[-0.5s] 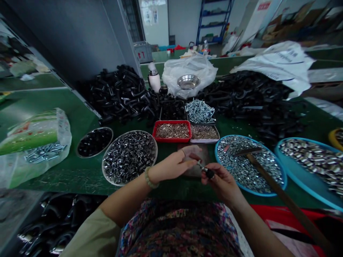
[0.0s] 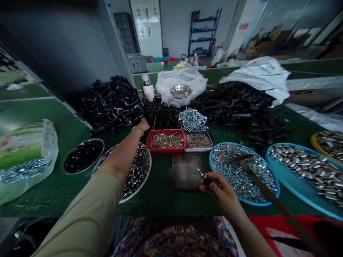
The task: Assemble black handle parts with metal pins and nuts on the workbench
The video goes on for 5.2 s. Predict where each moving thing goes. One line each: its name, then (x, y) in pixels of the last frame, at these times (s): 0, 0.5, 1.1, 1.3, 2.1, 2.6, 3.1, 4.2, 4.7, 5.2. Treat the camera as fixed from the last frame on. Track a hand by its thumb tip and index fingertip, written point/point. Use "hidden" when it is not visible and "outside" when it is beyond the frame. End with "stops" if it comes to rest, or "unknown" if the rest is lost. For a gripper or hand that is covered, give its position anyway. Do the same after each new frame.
wooden-handled hammer: (271, 196) (271, 196) (271, 196) (271, 196) (271, 196) (271, 196) (271, 196) (247, 166) (207, 166) (209, 166)
short black piece with metal bolt: (206, 179) (192, 179) (190, 183) (190, 187) (188, 186) (187, 174) (189, 169) stops
black curved lever handle: hidden (158, 164) (177, 184) (178, 184) (181, 181) (181, 166) (185, 170) stops
small metal nut: (199, 171) (189, 170) hidden hidden hidden hidden hidden hidden hidden hidden
left hand: (152, 125)/(148, 118) (165, 152)/(160, 146) (187, 178)/(182, 168) (190, 187)/(187, 175) (191, 193)/(183, 166) (188, 178)/(193, 167) (187, 178)/(188, 162) (188, 178)/(187, 161) (187, 177)/(188, 161) (187, 177)/(186, 162)
right hand: (210, 181)/(208, 175) (196, 187)/(189, 178) (198, 196)/(188, 186) (198, 202)/(188, 195) (191, 190)/(195, 183) (171, 138)/(171, 138) (191, 160)/(189, 160) (248, 175)/(249, 169) (211, 171)/(207, 165) (206, 172)/(200, 162)

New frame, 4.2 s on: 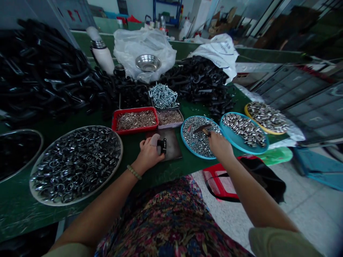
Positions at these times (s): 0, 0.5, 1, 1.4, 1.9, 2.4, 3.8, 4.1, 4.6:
wooden-handled hammer: (208, 133) (180, 137) (181, 136) (206, 131) (224, 148) stops
black curved lever handle: (160, 145) (160, 144) (157, 145) (160, 142) (158, 135) (161, 146) (147, 143) (155, 147) (161, 152)
black handle bracket: hidden hidden hidden hidden hidden hidden hidden (217, 114) (233, 97)
shiny metal sleeve: hidden hidden hidden hidden hidden (195, 134) (155, 138) (149, 133) (155, 132)
left hand: (162, 152)/(160, 138) (161, 152)/(162, 137) (161, 152)/(159, 139) (165, 144)/(168, 137) (171, 135)/(160, 124) (162, 133)/(160, 131) (160, 141)/(157, 137) (156, 133)/(155, 131) (164, 135)/(163, 135)
right hand: (208, 139)/(209, 135) (182, 142)/(179, 137) (178, 143)/(173, 135) (205, 138)/(205, 131) (256, 133)/(254, 131) (203, 133)/(199, 132) (226, 107)/(224, 106) (215, 120)/(217, 114) (228, 100)/(224, 97)

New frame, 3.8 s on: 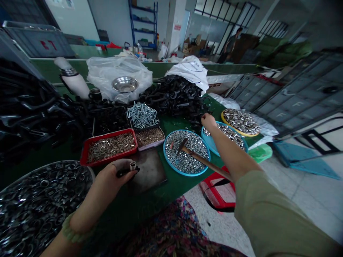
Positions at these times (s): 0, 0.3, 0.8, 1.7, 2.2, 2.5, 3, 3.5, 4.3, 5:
wooden-handled hammer: (204, 161) (204, 161) (204, 161) (204, 161) (204, 161) (204, 161) (204, 161) (204, 161) (187, 153) (158, 160)
black curved lever handle: (124, 172) (133, 177) (140, 182) (135, 197) (135, 178) (136, 178) (136, 178) (136, 178) (142, 177) (144, 175)
black handle bracket: hidden (197, 126) (204, 112) (154, 203) (139, 170) (139, 166) (139, 166) (139, 166) (145, 165) (145, 164)
shiny metal sleeve: (132, 166) (123, 162) (130, 160) (139, 172) (143, 168) (149, 168) stops
small metal pin: hidden hidden hidden hidden hidden hidden (146, 152) (153, 159) hidden hidden
left hand: (135, 170)/(132, 166) (128, 164)/(128, 161) (136, 165)/(138, 163) (139, 179)/(141, 175) (130, 184)/(135, 173) unknown
right hand: (202, 119)/(201, 118) (196, 132)/(197, 126) (200, 115)/(196, 112) (132, 169)/(140, 180) (124, 144)/(126, 144) (124, 143)/(124, 141) (145, 153)/(146, 154) (153, 160)/(156, 161) (186, 154)/(189, 151) (162, 167)/(157, 160)

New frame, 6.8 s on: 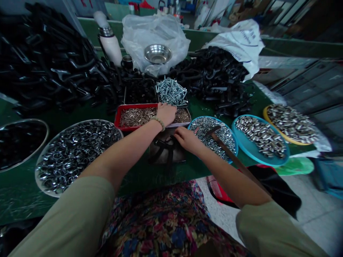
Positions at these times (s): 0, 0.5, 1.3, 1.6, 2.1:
small metal rivet: (173, 135) (171, 137) (170, 137) (170, 137) (170, 142)
left hand: (174, 114)/(174, 114) (168, 128)/(170, 129) (165, 146)/(164, 146) (164, 154)/(167, 147) (161, 160)/(168, 149)

